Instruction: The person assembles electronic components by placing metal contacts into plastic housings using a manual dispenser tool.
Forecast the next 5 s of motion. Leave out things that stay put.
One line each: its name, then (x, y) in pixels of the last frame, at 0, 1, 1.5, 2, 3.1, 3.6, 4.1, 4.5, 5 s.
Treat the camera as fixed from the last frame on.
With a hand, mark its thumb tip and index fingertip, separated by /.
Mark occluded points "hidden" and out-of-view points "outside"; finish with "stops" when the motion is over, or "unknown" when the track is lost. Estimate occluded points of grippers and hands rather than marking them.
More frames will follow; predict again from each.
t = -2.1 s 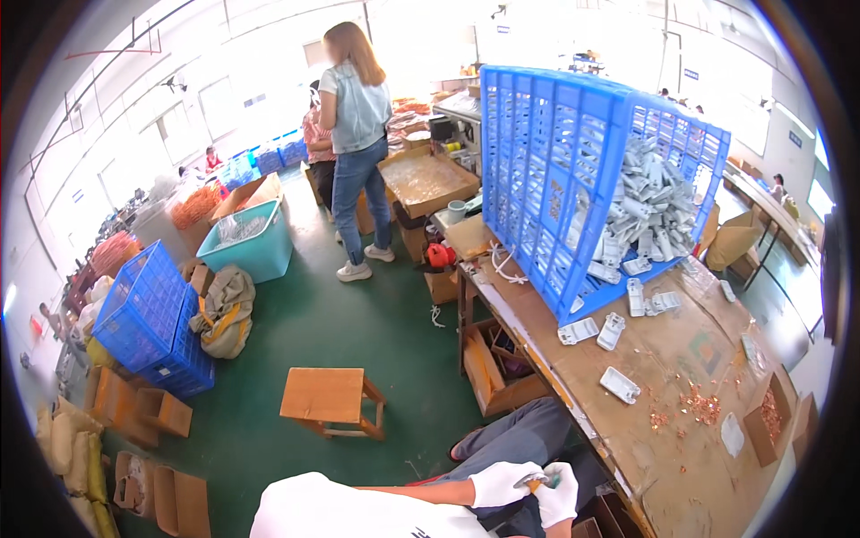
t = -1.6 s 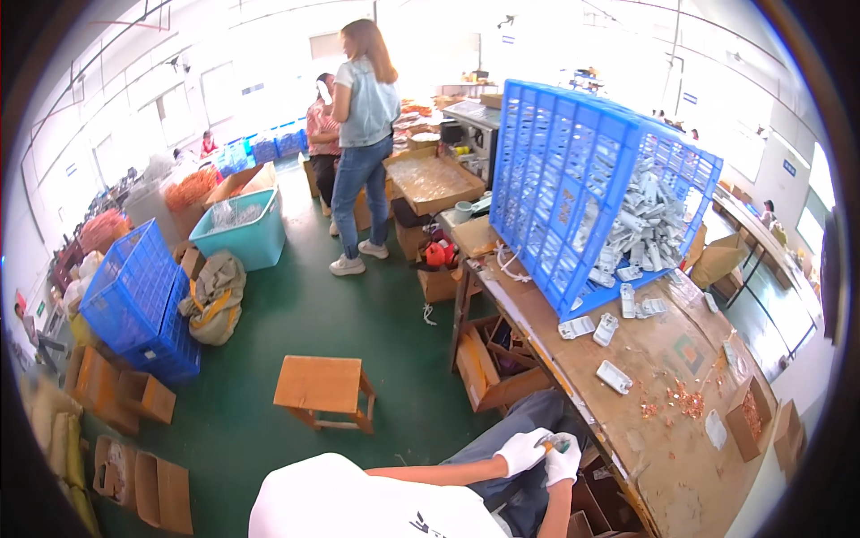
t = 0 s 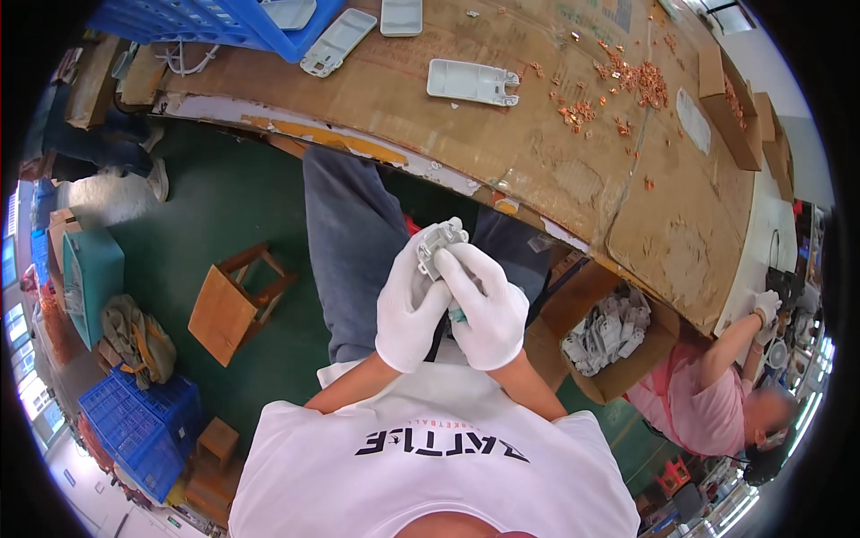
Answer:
grey plastic housing: (438, 245) (402, 255) (378, 262) (444, 238) (432, 222) (443, 217) (432, 220) (433, 205) (432, 224)
left hand: (446, 281)/(435, 229) (377, 251)/(355, 214) (378, 267)/(371, 231) (450, 261)/(431, 209) (437, 246)/(417, 197) (444, 244)/(425, 194) (441, 242)/(422, 189) (429, 223)/(418, 183) (434, 235)/(427, 197)
right hand: (465, 300)/(444, 261) (358, 232)/(350, 225) (399, 231)/(379, 220) (454, 235)/(439, 218) (439, 231)/(431, 213) (443, 224)/(443, 214) (440, 226)/(440, 213) (447, 229)/(446, 217) (445, 235)/(442, 218)

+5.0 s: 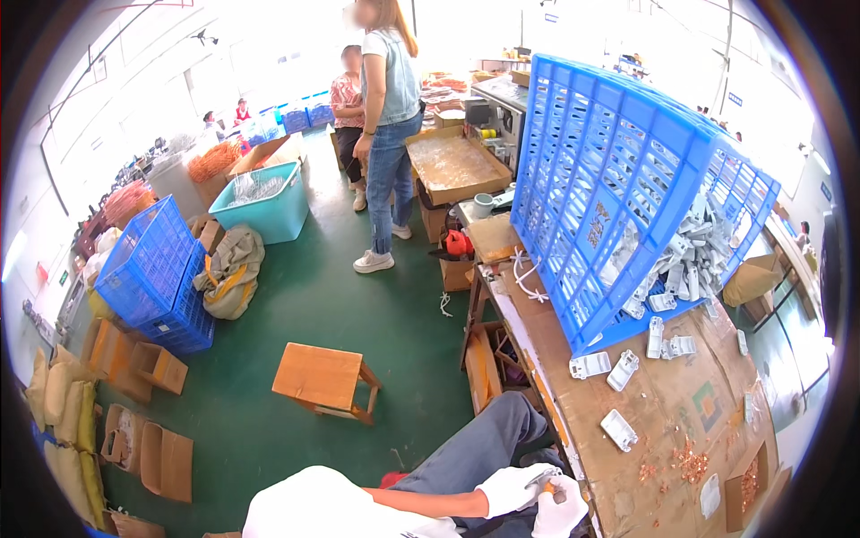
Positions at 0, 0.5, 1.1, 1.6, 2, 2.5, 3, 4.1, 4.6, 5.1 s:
grey plastic housing: (543, 479) (537, 482) (532, 485) (528, 482) (537, 485) (538, 487) (537, 482) (601, 494) (612, 490) (593, 484)
left hand: (540, 484)/(552, 465) (530, 488)/(543, 470) (524, 489)/(535, 469) (525, 487)/(536, 471) (530, 490)/(542, 475) (530, 489)/(544, 472) (533, 486)/(551, 474) (594, 503)/(612, 488) (608, 495)/(625, 483) (602, 480)/(620, 469)
right hand: (547, 487)/(555, 478) (537, 487)/(543, 481) (530, 486)/(536, 479) (531, 492)/(535, 483) (533, 494)/(540, 486) (533, 492)/(540, 486) (536, 492)/(548, 487) (621, 502)/(630, 500) (625, 495)/(640, 483) (620, 482)/(636, 471)

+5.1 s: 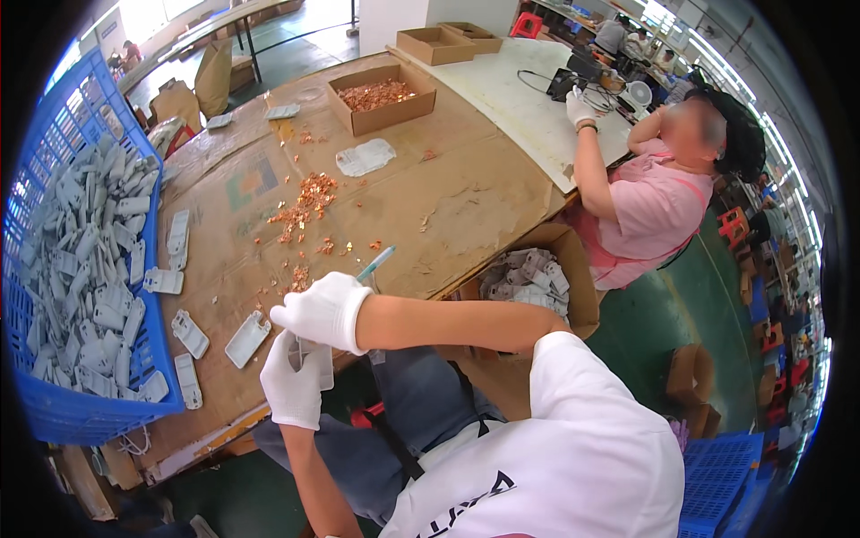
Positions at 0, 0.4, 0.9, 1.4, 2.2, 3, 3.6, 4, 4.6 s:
grey plastic housing: (317, 363) (301, 362) (293, 356) (286, 350) (317, 340) (325, 347) (322, 347) (323, 339) (286, 350)
teal pen-shaped tool: (370, 269) (361, 284) (344, 281) (361, 276) (329, 381) (314, 385) (311, 379) (315, 381) (301, 365)
left hand: (311, 354)/(298, 329) (289, 336)/(293, 316) (284, 329)/(284, 317) (274, 344)/(272, 326) (280, 342)/(279, 325) (285, 352)/(281, 334) (292, 351)/(279, 334) (288, 349)/(277, 330) (280, 348)/(270, 333)
right hand: (311, 332)/(296, 313) (303, 337)/(279, 316) (291, 350)/(267, 340) (339, 335)/(319, 330) (311, 370)/(327, 377) (319, 381)/(319, 388) (306, 369)/(311, 380) (301, 372)/(316, 378) (291, 379)/(301, 372)

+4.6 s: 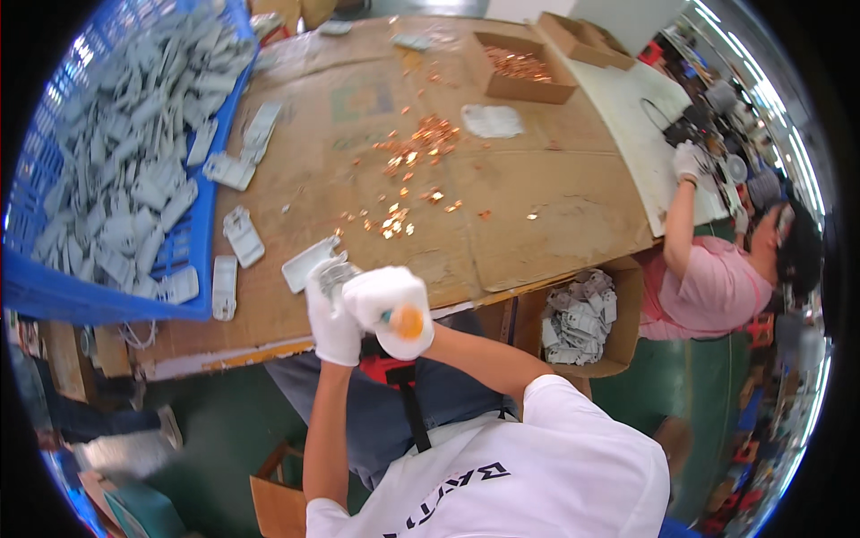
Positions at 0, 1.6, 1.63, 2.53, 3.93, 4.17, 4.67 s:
grey plastic housing: (336, 280) (621, 154) stops
teal pen-shaped tool: (386, 316) hidden hidden (394, 234) stops
grey plastic housing: (243, 237) (234, 223) (230, 227) (254, 212) hidden hidden (528, 114)
small bunch of grey plastic housings: (245, 151) (245, 151) (245, 151) (247, 151) (564, 153) (564, 151) (595, 140)
left hand: (343, 280)/(337, 261) (242, 230)/(222, 214) (241, 230)/(221, 215) (269, 221)/(251, 197) (232, 227)/(228, 193) (450, 150)/(468, 126) (523, 121)/(518, 93)
right hand: (361, 325)/(378, 322) (360, 264)/(358, 255) (360, 263)/(357, 253) (257, 166)/(248, 120) (560, 171)/(560, 147) (567, 167)/(562, 151) (558, 165)/(560, 145)

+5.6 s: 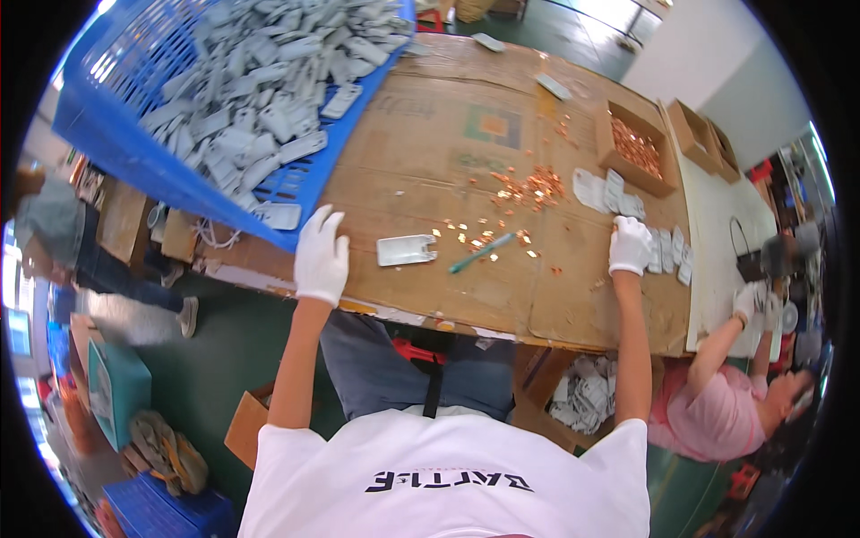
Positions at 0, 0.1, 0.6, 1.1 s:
left hand: (340, 241)/(338, 218) (343, 227)/(341, 209) (376, 176)/(379, 167) (395, 146)/(398, 134)
right hand: (616, 225)/(616, 219) (603, 205)/(604, 200) (305, 158)/(302, 109) (313, 151)/(311, 134)

